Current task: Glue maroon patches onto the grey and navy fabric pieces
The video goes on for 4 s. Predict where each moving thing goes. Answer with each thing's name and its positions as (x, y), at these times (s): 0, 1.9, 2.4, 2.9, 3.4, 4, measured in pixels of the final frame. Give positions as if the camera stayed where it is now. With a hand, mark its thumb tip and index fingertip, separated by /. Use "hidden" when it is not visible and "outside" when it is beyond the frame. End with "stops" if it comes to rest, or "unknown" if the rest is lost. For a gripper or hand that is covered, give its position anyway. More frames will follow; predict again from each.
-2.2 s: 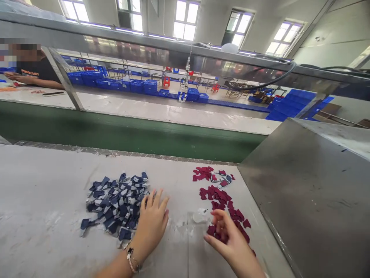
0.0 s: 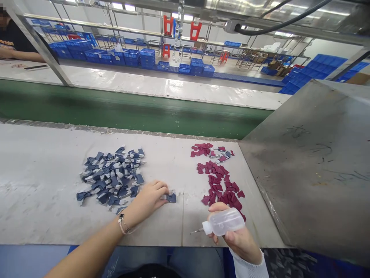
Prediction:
clear glue bottle: (224, 222) hidden outside (214, 269) (212, 270) (213, 275)
navy and grey piece: (170, 198) (159, 251) (172, 248) (177, 241) stops
left hand: (169, 200)/(171, 197) (171, 274)/(157, 231) (182, 268)/(169, 230) (186, 259)/(174, 224) (187, 257)/(175, 223) (184, 255)/(175, 223)

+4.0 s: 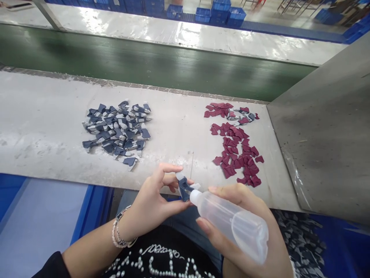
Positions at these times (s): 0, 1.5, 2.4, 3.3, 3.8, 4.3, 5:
clear glue bottle: (231, 222) (235, 231) (235, 224) (281, 214) (282, 229) (246, 212) (268, 218)
navy and grey piece: (185, 188) (185, 186) (185, 189) (180, 187) (181, 182) (183, 179) (179, 176)
left hand: (191, 201)/(182, 171) (188, 199)/(182, 170) (190, 203)/(185, 172) (188, 207)/(176, 169) (184, 195)/(177, 164) (186, 190)/(182, 162) (183, 186)/(174, 163)
right hand: (199, 216)/(209, 201) (200, 225)/(211, 208) (199, 217)/(210, 203) (227, 206)/(243, 180) (230, 215)/(241, 194) (212, 205)/(224, 191) (221, 207)/(234, 186)

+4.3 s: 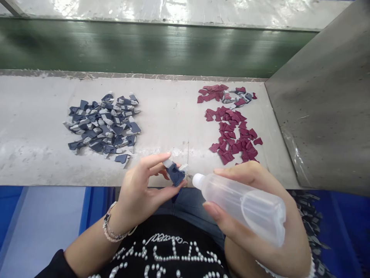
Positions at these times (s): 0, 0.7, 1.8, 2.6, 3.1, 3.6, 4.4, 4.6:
clear glue bottle: (242, 206) (267, 211) (190, 145) stops
maroon patch: hidden hidden hidden hidden hidden (227, 146) (188, 183) (186, 181)
right hand: (204, 200)/(217, 183) (215, 200)/(227, 176) outside unknown

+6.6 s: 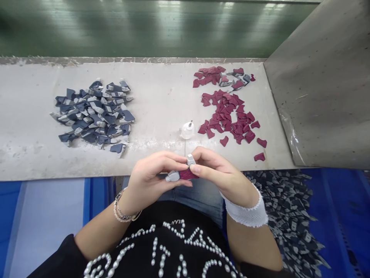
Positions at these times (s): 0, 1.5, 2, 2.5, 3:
maroon patch: (186, 175) (182, 167) (181, 170) (179, 176) (177, 169)
left hand: (190, 185)/(189, 170) (181, 176)/(181, 171) (182, 178)/(182, 177) (179, 184)/(179, 179) (175, 178)/(177, 175)
right hand: (190, 164)/(192, 172) (185, 169)/(181, 167) (184, 172)/(181, 175) (182, 178)/(174, 175) (189, 167)/(180, 162)

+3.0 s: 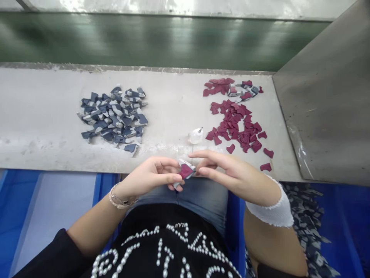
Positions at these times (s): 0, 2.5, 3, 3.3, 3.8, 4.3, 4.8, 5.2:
clear glue bottle: (195, 137) (195, 137) (195, 137) (195, 137) (195, 137) (195, 137) (192, 137) (222, 146)
navy and grey piece: (185, 171) (171, 110) stops
maroon patch: (186, 171) (172, 108) stops
navy and grey piece: hidden hidden hidden hidden hidden hidden (145, 95) (163, 139)
left hand: (185, 179)/(185, 176) outside/(99, 186) unknown

